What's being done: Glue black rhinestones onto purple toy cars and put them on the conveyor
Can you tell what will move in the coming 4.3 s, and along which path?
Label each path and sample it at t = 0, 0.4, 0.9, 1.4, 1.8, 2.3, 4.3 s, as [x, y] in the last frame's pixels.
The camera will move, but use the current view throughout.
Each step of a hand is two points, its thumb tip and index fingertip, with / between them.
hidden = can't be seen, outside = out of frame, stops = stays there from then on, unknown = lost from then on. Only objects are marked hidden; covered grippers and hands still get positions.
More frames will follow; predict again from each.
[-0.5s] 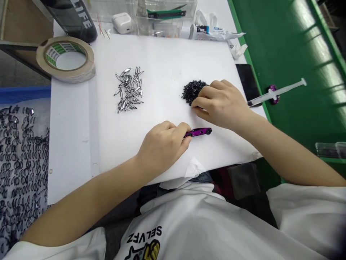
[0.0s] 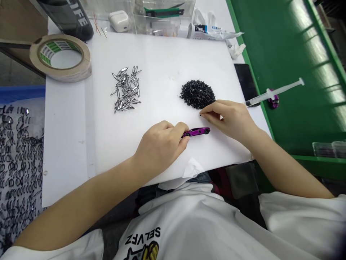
purple toy car: [194, 132] [193, 132] [192, 132] [191, 133] [194, 133] [193, 137] [195, 141]
purple toy car: [273, 100] [273, 100] [273, 100] [273, 100] [273, 100] outside [222, 122]
tiny black rhinestone: [201, 114] [202, 124] hidden hidden hidden hidden hidden
left hand: [185, 136]/[185, 132] [185, 135]/[185, 132] [185, 136]/[184, 132] [185, 136]/[184, 133] [185, 137]/[187, 134] [186, 143]/[187, 137] unknown
right hand: [204, 115]/[200, 115] [203, 122]/[202, 125] [196, 137]/[193, 136] [198, 137]/[192, 139] [322, 98]/[327, 92] [325, 110]/[332, 93] [222, 190]/[219, 190]

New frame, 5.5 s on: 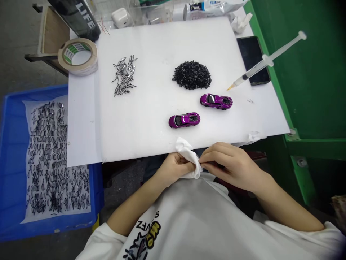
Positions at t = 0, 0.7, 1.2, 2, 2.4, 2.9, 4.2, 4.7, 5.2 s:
purple toy car: [184, 120] [184, 120] [181, 118] [182, 120] [182, 121] [183, 124] [227, 143] outside hidden
purple toy car: [216, 101] [216, 101] [216, 101] [216, 101] [216, 101] [216, 101] [216, 101] [219, 97] [191, 117]
crumpled white tissue: [189, 156] [182, 151] stops
black-rimmed clear window piece: hidden [211, 130] [180, 111] hidden hidden hidden hidden hidden hidden
left hand: [203, 168]/[198, 164] [171, 155]/[175, 151] [171, 121]/[173, 106] [170, 119]/[175, 117] [172, 120]/[178, 118] [173, 124]/[178, 121] [184, 103]/[187, 97] [224, 99]/[214, 99] [182, 122]/[187, 113]
right hand: [204, 163]/[200, 163] [218, 130]/[216, 128] [189, 108]/[188, 110] [196, 108]/[190, 99] [196, 112]/[189, 102] [196, 120]/[185, 113] [263, 158]/[263, 139] unknown

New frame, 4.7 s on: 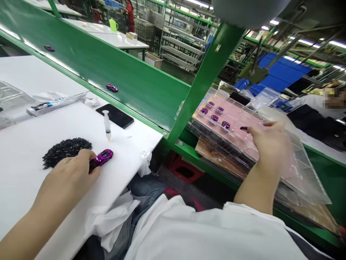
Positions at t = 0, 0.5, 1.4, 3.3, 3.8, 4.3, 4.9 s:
glue syringe: [107, 124] [107, 124] [80, 158] hidden [118, 154] [101, 130] [101, 130]
purple toy car: [100, 159] [88, 189] [77, 189] stops
left hand: [99, 161]/[95, 163] [78, 204]/[81, 191] [66, 200]/[71, 194] stops
right hand: [247, 127]/[263, 126] [137, 122]/[142, 101] [38, 149]/[64, 176] unknown

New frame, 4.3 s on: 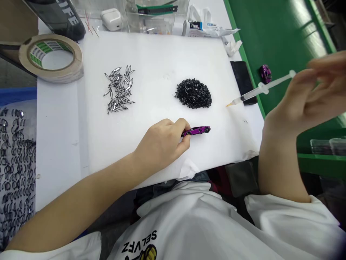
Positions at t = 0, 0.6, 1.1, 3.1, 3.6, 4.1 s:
purple toy car: [195, 131] [195, 131] [196, 131] [195, 133] [190, 140] [190, 140]
purple toy car: [265, 73] [265, 73] [265, 73] [265, 73] [295, 101] [241, 119]
tiny black rhinestone: hidden [208, 106] [209, 116] hidden hidden hidden
left hand: [186, 135]/[187, 131] [185, 135]/[186, 130] [185, 135]/[186, 130] [186, 139]/[187, 133] [184, 172]/[190, 147] [172, 183]/[167, 175]

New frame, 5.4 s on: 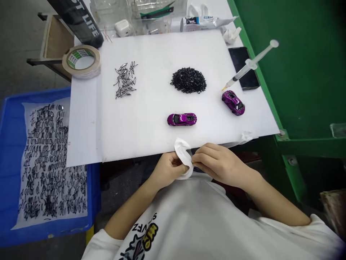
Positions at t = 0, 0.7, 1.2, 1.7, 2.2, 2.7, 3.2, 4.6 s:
purple toy car: [182, 119] [181, 119] [181, 112] [182, 111] [182, 112] [182, 112] [182, 112] [180, 119]
black-rimmed clear window piece: hidden [201, 106] [185, 103] [184, 104] hidden hidden hidden hidden
left hand: [191, 166]/[190, 164] [170, 127]/[176, 114] [174, 116]/[174, 104] [176, 105]/[177, 104] [171, 113]/[174, 111] [172, 113]/[174, 111] [171, 114]/[171, 112] [172, 123]/[176, 112]
right hand: [194, 163]/[192, 163] [208, 108]/[208, 112] [192, 101]/[192, 106] [191, 102]/[189, 105] [199, 94]/[191, 96] [200, 95]/[190, 98] [201, 94]/[190, 99] [185, 121]/[180, 112]

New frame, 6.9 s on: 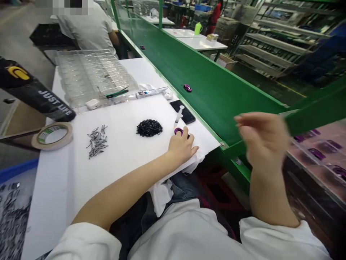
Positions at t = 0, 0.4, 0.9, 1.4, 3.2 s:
glue syringe: [179, 115] [176, 115] [146, 126] [159, 134] hidden
purple toy car: [180, 133] [163, 152] [155, 153] stops
left hand: [197, 146]/[191, 135] [155, 157]/[156, 157] [147, 156]/[147, 152] stops
right hand: [238, 124]/[237, 114] [169, 115]/[169, 120] [154, 119]/[153, 131] [165, 120]/[167, 141] unknown

